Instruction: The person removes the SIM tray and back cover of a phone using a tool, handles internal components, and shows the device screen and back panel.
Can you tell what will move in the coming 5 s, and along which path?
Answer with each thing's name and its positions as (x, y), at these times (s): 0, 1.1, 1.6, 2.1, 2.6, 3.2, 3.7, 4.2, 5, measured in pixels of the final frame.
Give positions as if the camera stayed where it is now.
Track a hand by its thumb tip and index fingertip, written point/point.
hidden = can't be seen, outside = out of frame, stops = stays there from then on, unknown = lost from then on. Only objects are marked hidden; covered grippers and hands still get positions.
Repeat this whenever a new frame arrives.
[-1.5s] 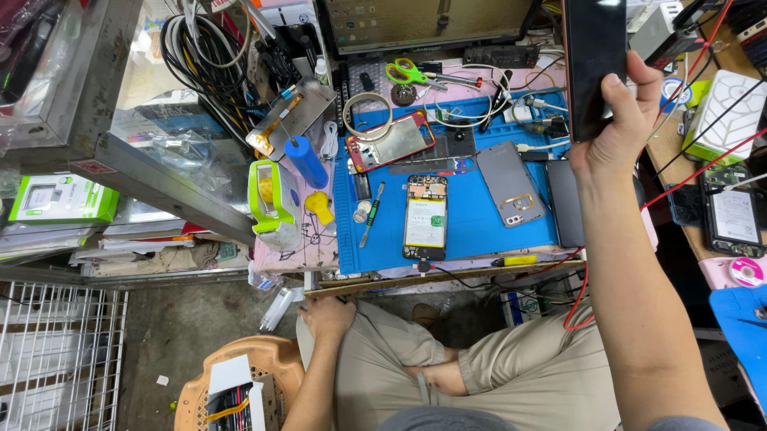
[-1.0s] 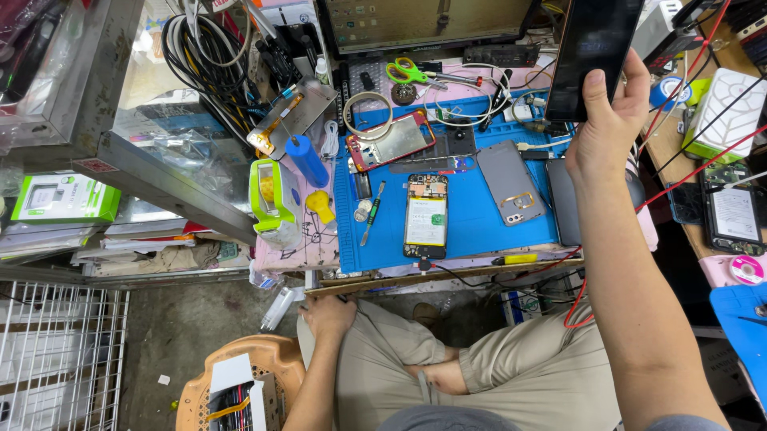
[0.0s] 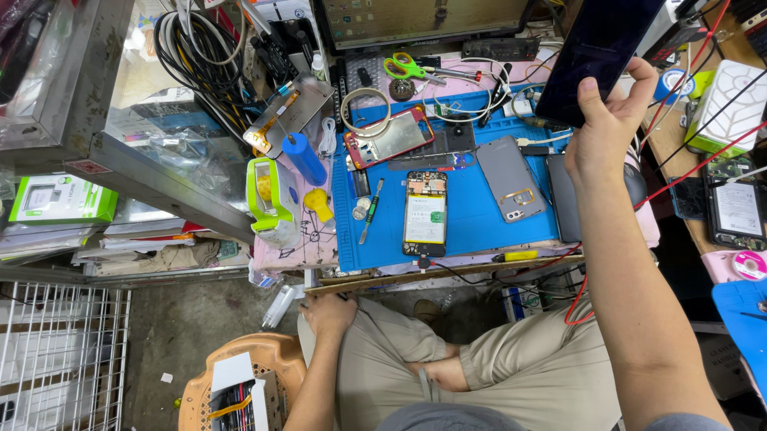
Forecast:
blue and orange Spark smartphone: (596, 50) (572, 63) (571, 58) (566, 66) (567, 67) (572, 69) (571, 72) (565, 75) (561, 79)
right hand: (583, 82)/(625, 61) (540, 130)/(593, 49) (562, 138)/(589, 42) (544, 135)/(567, 53) (547, 135)/(571, 52) (548, 109)/(558, 72) (550, 112)/(555, 75) (564, 117)/(550, 73) (565, 104)/(546, 87)

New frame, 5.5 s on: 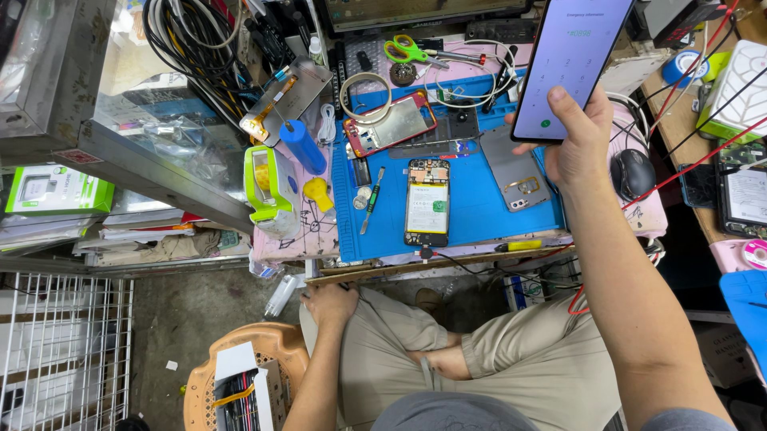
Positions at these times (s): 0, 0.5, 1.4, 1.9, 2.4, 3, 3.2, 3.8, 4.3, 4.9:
blue and orange Spark smartphone: (570, 62) (564, 62) (581, 60) (576, 65) (572, 67) (547, 86) (542, 113) (578, 100) (551, 30) outside
black tweezers: (344, 286) (345, 287) (346, 287) (346, 287) (346, 288) (344, 288) (345, 287) (380, 291) (371, 131) (379, 131)
left hand: (353, 283)/(334, 280) (353, 284)/(333, 281) (353, 284)/(333, 278) (353, 285)/(334, 281) (355, 285)/(335, 281) (354, 287)/(332, 280) (352, 289)/(330, 285) (397, 300)/(408, 285) (378, 128)/(380, 115) (381, 127)/(386, 121)
right hand: (556, 89)/(546, 76) (593, 82)/(539, 65) (557, 96)/(559, 70) (547, 103)/(553, 82) (546, 107)/(549, 80) (536, 117)/(529, 99) (555, 117)/(542, 108) (583, 106)/(573, 95) (568, 37)/(548, 34) outside

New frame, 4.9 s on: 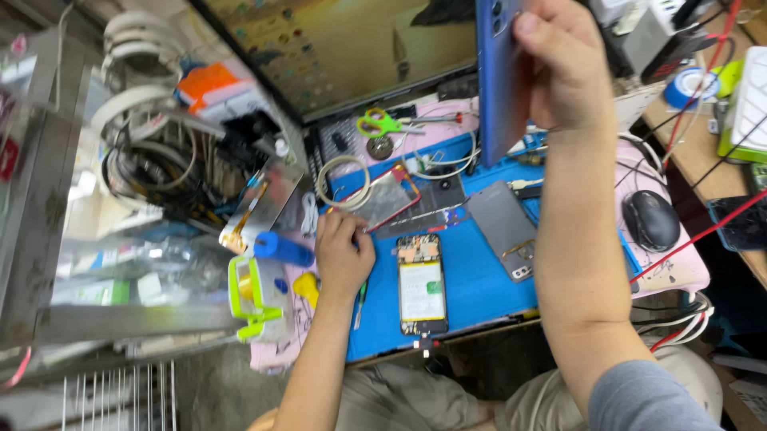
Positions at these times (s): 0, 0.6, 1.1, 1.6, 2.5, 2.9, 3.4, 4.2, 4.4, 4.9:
blue and orange Spark smartphone: (503, 66) (520, 56) (501, 34) (521, 15) (510, 17) (500, 38) (504, 40) (503, 40) (504, 40) (509, 42)
right hand: (520, 30)/(515, 43) (542, 1)/outside (529, 1)/outside outside outside (511, 22)/outside (523, 21)/outside (519, 19)/outside (520, 21)/outside (527, 21)/outside

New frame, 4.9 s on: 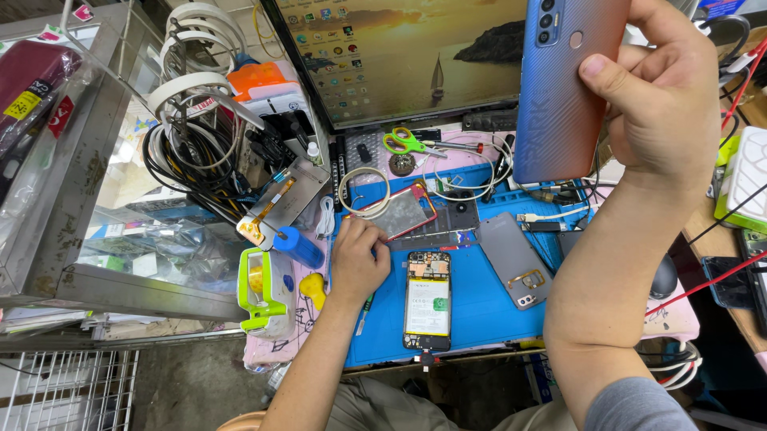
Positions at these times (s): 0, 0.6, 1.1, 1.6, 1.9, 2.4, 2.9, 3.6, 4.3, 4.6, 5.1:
blue and orange Spark smartphone: (567, 80) (564, 78) (565, 76) (581, 60) (589, 58) (571, 45) (658, 45) (635, 46) (591, 33) (585, 39) (578, 44)
right hand: (589, 64)/(603, 15) (585, 60)/(602, 15) (582, 58)/(603, 15) (606, 32)/(606, 17) (662, 10)/outside (582, 65)/outside (665, 33)/(639, 52) (710, 33)/(620, 45) outside (613, 57)/outside (589, 81)/outside

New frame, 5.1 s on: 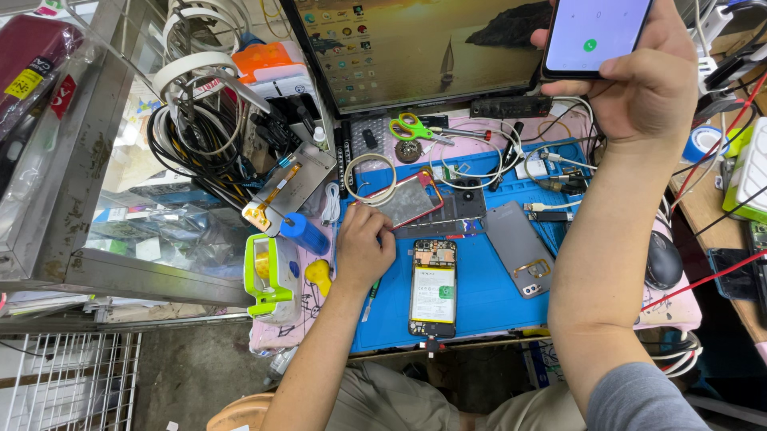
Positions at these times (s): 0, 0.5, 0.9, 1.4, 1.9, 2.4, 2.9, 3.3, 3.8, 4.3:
blue and orange Spark smartphone: (596, 30) (596, 38) (601, 40) (607, 43) (584, 67) (577, 86) (620, 31) (648, 29) (651, 9) (622, 24)
black tweezers: (380, 238) (380, 242) (378, 241) (375, 243) (373, 246) stops
right hand: (606, 68)/outside (611, 67)/outside (613, 65)/outside (611, 79)/(611, 7) (626, 83)/(564, 61) (547, 157)/(568, 78) (574, 81)/(662, 9) (579, 79)/(670, 34) (574, 76)/(694, 31) (576, 82)/(638, 26)

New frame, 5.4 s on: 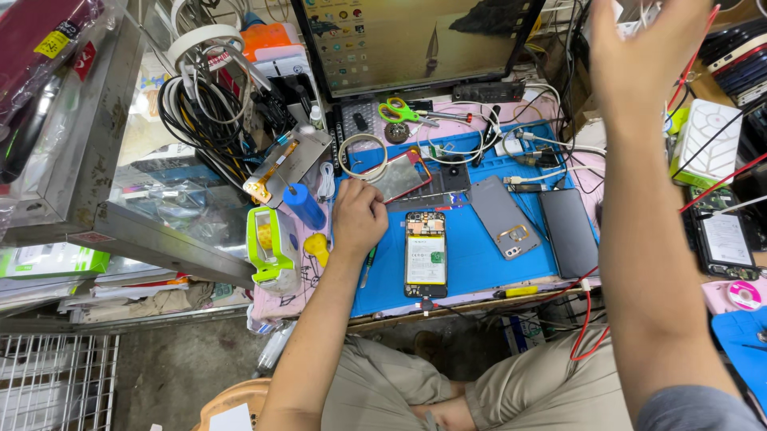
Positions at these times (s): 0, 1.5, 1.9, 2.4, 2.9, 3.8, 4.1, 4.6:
opened phone with exposed battery: (425, 255) (425, 255) (425, 255) (425, 255) (425, 255) (425, 248) (428, 246) (442, 246)
black tweezers: (373, 208) (513, 213) (518, 225) stops
left hand: (374, 201)/(377, 202) (363, 172)/(364, 166) (368, 227)/(394, 212) (437, 346)/(458, 299) (449, 409)/(450, 325) (435, 268)/(405, 245) (426, 261)/(395, 236) (431, 259)/(432, 243)

